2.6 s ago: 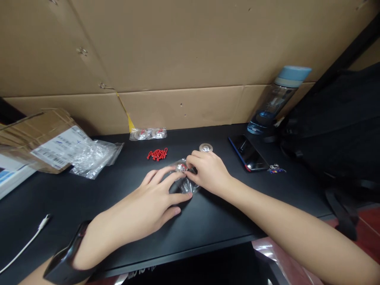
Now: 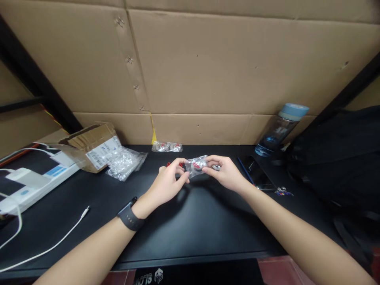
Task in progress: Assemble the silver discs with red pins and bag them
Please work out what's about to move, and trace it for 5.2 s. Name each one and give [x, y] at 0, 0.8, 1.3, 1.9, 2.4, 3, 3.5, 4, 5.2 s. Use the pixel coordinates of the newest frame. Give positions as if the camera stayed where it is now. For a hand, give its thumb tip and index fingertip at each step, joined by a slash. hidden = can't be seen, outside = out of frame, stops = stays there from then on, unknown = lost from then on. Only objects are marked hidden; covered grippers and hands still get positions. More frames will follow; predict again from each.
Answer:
clear plastic bag: [196, 165] [190, 148] stops
silver disc pair with red pins: [197, 165] [190, 148] stops
silver disc: [217, 165] [217, 165] [216, 164] [217, 166] [217, 166] [212, 173] [207, 175] [204, 178] [201, 182]
red pin: hidden hidden hidden hidden [196, 180] [194, 187] [194, 182] stops
left hand: [189, 174]/[190, 166] [192, 190]/[194, 189] [185, 173]/[185, 164] [186, 173]/[185, 164] [194, 184]/[197, 181] [194, 187]/[193, 186] [196, 180]/[195, 183] [196, 176]/[197, 179] [195, 177]/[197, 178]
right hand: [203, 169]/[203, 165] [195, 148]/[199, 147] [219, 170]/[212, 162] [219, 169]/[212, 165] [221, 170]/[213, 165] [216, 179]/[207, 170] [211, 184]/[204, 168] [206, 187]/[203, 170] [205, 182]/[204, 183]

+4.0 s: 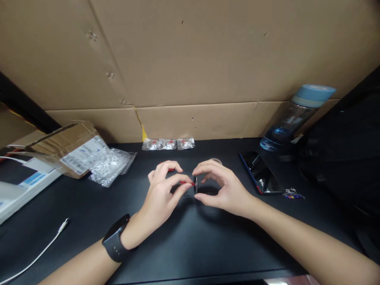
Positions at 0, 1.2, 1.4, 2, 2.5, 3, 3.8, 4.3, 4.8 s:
silver disc: [195, 185] [193, 187] [193, 187] [200, 188] [203, 190] stops
red pin: [189, 183] [187, 184] [187, 185] [203, 184] [206, 187] stops
left hand: [187, 181]/[189, 183] [186, 182]/[188, 183] [187, 184]/[190, 184] [192, 203]/[208, 192] [180, 182]/[185, 174] [172, 178]/[174, 168] [176, 184]/[183, 177] [176, 186]/[180, 178] [176, 178]/[180, 169]
right hand: [198, 196]/[194, 176] [197, 189]/[196, 191] [197, 189]/[196, 191] [208, 183]/[207, 186] [211, 179]/[211, 175] [219, 170]/[211, 164] [218, 169]/[211, 166] stops

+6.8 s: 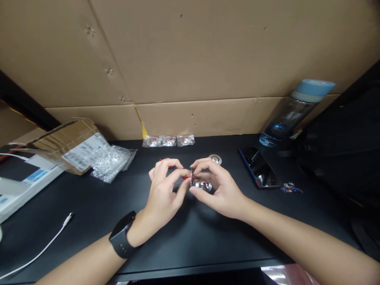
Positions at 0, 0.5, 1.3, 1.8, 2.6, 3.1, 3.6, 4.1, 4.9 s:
silver disc: [203, 186] [203, 186] [202, 185] [205, 184] [205, 184] [205, 184] [204, 184] [210, 181] [203, 169]
silver disc: [192, 177] [192, 178] [191, 178] [188, 180] [186, 181] [186, 181] [190, 181] [189, 183] [186, 168]
red pin: [187, 179] [188, 177] [193, 173] [191, 175] [187, 180] [187, 180] [187, 181] [188, 182] [179, 163]
clear plastic bag: hidden hidden hidden hidden [94, 147] [181, 143] [203, 152] stops
left hand: [185, 176]/[188, 176] [184, 176]/[186, 175] [176, 186]/[196, 175] [175, 185]/[194, 177] [100, 148]/[101, 151] [177, 155]/[181, 155] [188, 178]/[192, 173] [185, 179]/[186, 182] [180, 165]/[182, 166]
right hand: [193, 189]/[196, 176] [198, 181]/[197, 183] [207, 181]/[206, 178] [209, 181]/[210, 184] [209, 181]/[210, 184] [209, 181]/[209, 182] [208, 182]/[208, 183] [218, 176]/[217, 180] [211, 169]/[209, 173]

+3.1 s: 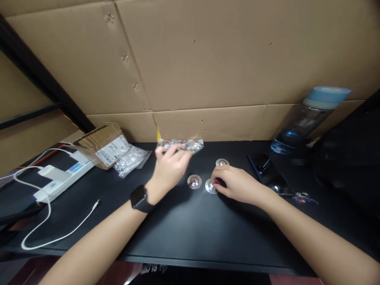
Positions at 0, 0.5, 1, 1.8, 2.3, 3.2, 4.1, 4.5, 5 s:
silver disc: [211, 186] [212, 186] [217, 185] [210, 171] [204, 173] [209, 173] [225, 176] [225, 187] [224, 193]
red pin: [216, 183] [215, 183] hidden hidden hidden [214, 175] [233, 175] [229, 184] [226, 191]
silver disc: [194, 181] [197, 182] [196, 184] [194, 169] [203, 174] [207, 174] [224, 178] [224, 190] [224, 195]
red pin: [195, 180] [195, 182] [195, 183] [188, 164] [196, 171] [200, 173] hidden hidden hidden
clear plastic bag: [190, 146] [210, 155] [210, 155] [210, 155] [210, 155] [210, 155] [212, 185] [207, 187] [204, 187]
left hand: [186, 157]/[190, 157] [196, 179]/[200, 175] [193, 180]/[194, 183] [188, 166]/[190, 167] [197, 173]/[197, 173] [191, 166]/[192, 162] [205, 214]/[215, 202] [208, 220]/[220, 204] [207, 223]/[219, 203]
right hand: [216, 184]/[215, 185] [215, 185]/[215, 186] [225, 179]/[223, 184] [217, 171]/[215, 175] [209, 176]/[208, 178] [213, 168]/[206, 163] [232, 187]/[225, 178] [233, 197]/[228, 190] [228, 199]/[227, 193]

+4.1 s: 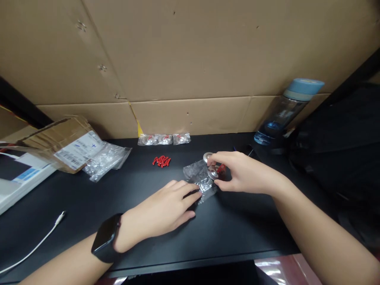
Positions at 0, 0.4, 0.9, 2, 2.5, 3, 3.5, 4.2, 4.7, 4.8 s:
silver disc: [213, 170] [213, 182] [213, 188] [200, 184] [192, 176] [188, 172] stops
red pin: [221, 169] [217, 178] [214, 185] hidden [196, 176] [192, 170] hidden hidden hidden hidden
silver disc: [212, 172] [211, 183] [211, 189] [198, 185] [191, 177] [187, 173] stops
clear plastic bag: [199, 180] [195, 183] [192, 182] [189, 183] [186, 171] [189, 178] [193, 183] [188, 171] stops
left hand: [194, 211]/[203, 197] [197, 216]/[208, 199] [196, 219]/[207, 198] [193, 221]/[204, 200] [191, 215]/[197, 191] [188, 216]/[196, 200] [183, 186]/[184, 180] [180, 174]/[179, 182] [181, 171]/[174, 179] [181, 171]/[175, 177]
right hand: [219, 180]/[213, 172] [221, 190]/[216, 184] [216, 193]/[214, 187] [201, 186]/[199, 180] [199, 181]/[196, 175] [196, 174]/[193, 171] [204, 178]/[197, 174] [200, 169]/[203, 176] [200, 175]/[197, 170] [202, 173]/[193, 170]

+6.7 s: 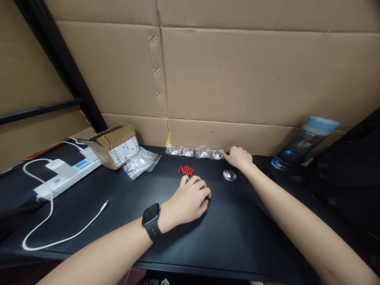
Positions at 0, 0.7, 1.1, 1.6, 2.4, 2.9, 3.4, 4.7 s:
silver disc: [229, 175] [229, 174] [228, 175] [228, 175] [215, 186] [214, 188] [212, 188] [216, 192]
red pin: hidden hidden hidden [201, 186] [208, 182] [209, 186] [208, 188] [221, 186]
left hand: [209, 201]/[211, 200] [194, 180]/[196, 173] [199, 185]/[201, 182] [202, 188]/[200, 186] [207, 183]/[209, 182] [209, 185]/[210, 186] [207, 185]/[210, 186] [206, 197]/[223, 197]
right hand: [221, 154]/[227, 156] [231, 179]/[225, 172] [231, 178]/[226, 174] [231, 179]/[227, 173] [221, 195]/[216, 177] [218, 198]/[215, 179] [216, 198]/[214, 178] [224, 186]/[225, 190]

